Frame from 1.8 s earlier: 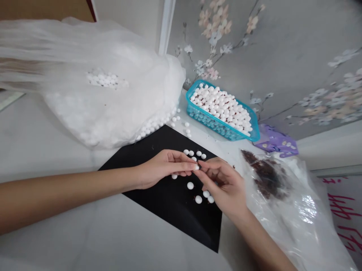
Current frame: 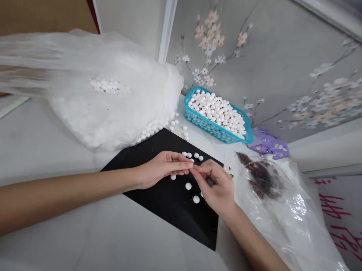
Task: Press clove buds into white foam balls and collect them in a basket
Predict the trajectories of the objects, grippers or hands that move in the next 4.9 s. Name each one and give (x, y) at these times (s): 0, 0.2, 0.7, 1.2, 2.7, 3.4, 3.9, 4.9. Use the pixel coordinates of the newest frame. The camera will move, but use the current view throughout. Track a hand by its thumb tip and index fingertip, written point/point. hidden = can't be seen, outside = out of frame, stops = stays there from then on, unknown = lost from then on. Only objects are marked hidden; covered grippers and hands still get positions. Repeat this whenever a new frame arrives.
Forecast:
white foam ball: (191, 163) (191, 169) (185, 171) hidden hidden hidden hidden hidden
white foam ball: (187, 138) (187, 138) (187, 138) (193, 167) (192, 166) (192, 165) (192, 166) (190, 162)
left hand: (194, 164)/(193, 168) (195, 167)/(193, 167) (185, 173)/(188, 172) (195, 170)/(198, 165) (194, 166)/(192, 166) (194, 165)/(193, 166) (193, 166)/(193, 165) (192, 163)/(192, 161)
right hand: (196, 171)/(195, 175) (200, 167)/(200, 168) (189, 138)/(189, 138) (198, 173)/(196, 169) (204, 168)/(200, 167) (199, 165)/(197, 166) (192, 171)/(196, 163) (201, 165)/(207, 155)

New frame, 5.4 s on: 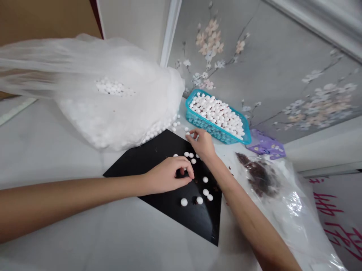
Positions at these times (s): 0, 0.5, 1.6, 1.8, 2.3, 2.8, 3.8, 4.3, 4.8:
white foam ball: (188, 135) (192, 156) (195, 162) (198, 166) (196, 161) (196, 161) (195, 169) (195, 162) (191, 179)
left hand: (189, 180)/(192, 181) (193, 158)/(189, 155) (198, 167)/(198, 160) (200, 170)/(200, 167) (199, 162)/(200, 165) (198, 163)/(198, 165) (197, 171)/(196, 172) (196, 164)/(196, 166) (190, 184)/(193, 182)
right hand: (188, 135)/(189, 135) (196, 161)/(192, 156) (208, 160)/(208, 157) (207, 158)/(206, 157) (201, 159)/(201, 161) (198, 166)/(199, 160) (197, 172)/(197, 173) (198, 168)/(198, 163) (187, 132)/(189, 129)

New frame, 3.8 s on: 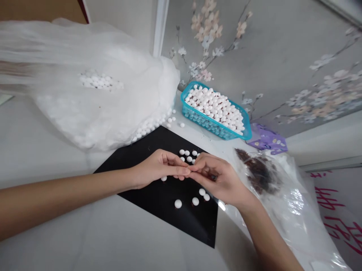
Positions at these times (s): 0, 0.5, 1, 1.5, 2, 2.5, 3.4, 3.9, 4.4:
white foam ball: (188, 169) (189, 162) (186, 180) (192, 188) stops
white foam ball: (182, 124) (182, 124) (181, 126) (181, 155) (186, 165) (186, 164) (189, 170) (189, 170) (188, 167)
brown clove bud: hidden hidden hidden hidden hidden (205, 178) (195, 168) (192, 167) (191, 166)
left hand: (191, 172)/(190, 173) (190, 165)/(190, 166) (184, 185)/(187, 182) (187, 159)/(191, 153) (190, 167)/(191, 164) (190, 167)/(189, 163) (192, 173)/(188, 171) (192, 173)/(187, 172) (192, 170)/(186, 168)
right hand: (191, 174)/(190, 175) (192, 169)/(192, 163) (182, 129)/(184, 126) (189, 162)/(186, 159) (221, 188)/(223, 192) (211, 178)/(210, 185) (202, 175)/(194, 176) (198, 173)/(191, 170) (196, 173)/(192, 169)

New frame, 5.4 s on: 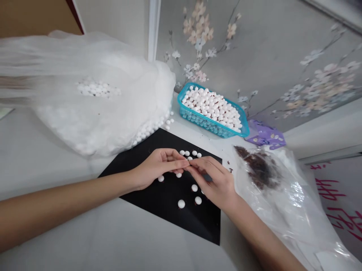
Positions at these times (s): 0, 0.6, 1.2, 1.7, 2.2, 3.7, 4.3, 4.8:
white foam ball: (187, 163) (183, 159) (181, 173) (200, 174) stops
white foam ball: hidden (185, 133) (180, 131) (187, 163) stops
brown clove bud: hidden hidden hidden hidden (197, 166) (191, 161) (190, 162) (188, 162)
left hand: (190, 164)/(185, 166) (186, 153)/(184, 161) (188, 179)/(186, 173) (190, 164)/(191, 162) stops
right hand: (191, 170)/(188, 166) (184, 133)/(185, 132) (181, 133)/(183, 133) (193, 171)/(190, 164) (201, 166)/(200, 169) (198, 166)/(191, 164) (197, 169)/(199, 177) (191, 175)/(195, 172)

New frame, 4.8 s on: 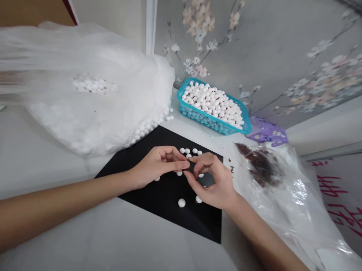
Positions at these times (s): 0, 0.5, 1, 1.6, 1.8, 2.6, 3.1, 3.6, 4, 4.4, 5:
white foam ball: (187, 163) (186, 165) (186, 165) (186, 165) (191, 156) (175, 171) hidden hidden hidden hidden hidden
white foam ball: hidden hidden hidden hidden hidden (168, 129) (196, 176) (208, 221) (204, 195) (203, 190) (203, 188)
brown clove bud: hidden hidden hidden hidden hidden hidden hidden (230, 183) (220, 176) (213, 180) (211, 184)
left hand: (189, 165)/(184, 164) (189, 167)/(177, 160) (189, 167)/(179, 159) (191, 169)/(182, 158) (190, 167)/(191, 161) (176, 172)/(176, 176) (191, 181)/(202, 174) (207, 226)/(211, 222) (204, 199)/(205, 193) (204, 195)/(204, 183) (205, 193)/(201, 190)
right hand: (191, 173)/(195, 171) (190, 172)/(198, 178) (190, 172)/(201, 180) (191, 172)/(190, 169) (197, 163)/(195, 160) (171, 132)/(169, 128) (201, 182)/(198, 175) (236, 188)/(229, 187) (222, 178)/(220, 176) (216, 183)/(215, 179) (216, 190)/(217, 186)

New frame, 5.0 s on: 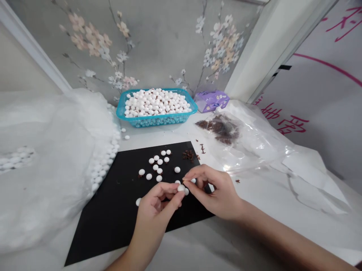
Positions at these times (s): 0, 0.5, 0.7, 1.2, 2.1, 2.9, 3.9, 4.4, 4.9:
white foam ball: (181, 188) (178, 186) (178, 187) (179, 189) (183, 192) (170, 183) (167, 173) stops
white foam ball: hidden hidden hidden hidden hidden (163, 137) (178, 186) (177, 186) (173, 184)
brown clove bud: (238, 181) (238, 181) (238, 181) (238, 181) hidden hidden (236, 180) (195, 173) (170, 181)
left hand: (183, 192)/(181, 191) (180, 189)/(179, 188) (180, 190)/(178, 189) (182, 190)/(181, 191) (184, 195)/(183, 196) (169, 188)/(170, 186) (180, 192)/(179, 187) (177, 189)/(176, 184) (176, 187)/(173, 185)
right hand: (189, 183)/(188, 180) (189, 190)/(185, 181) (190, 191)/(185, 182) (192, 194)/(186, 186) (176, 164)/(168, 162) (163, 140)/(165, 138) (241, 180)/(243, 186) (201, 171)/(197, 175) (180, 181)/(175, 184)

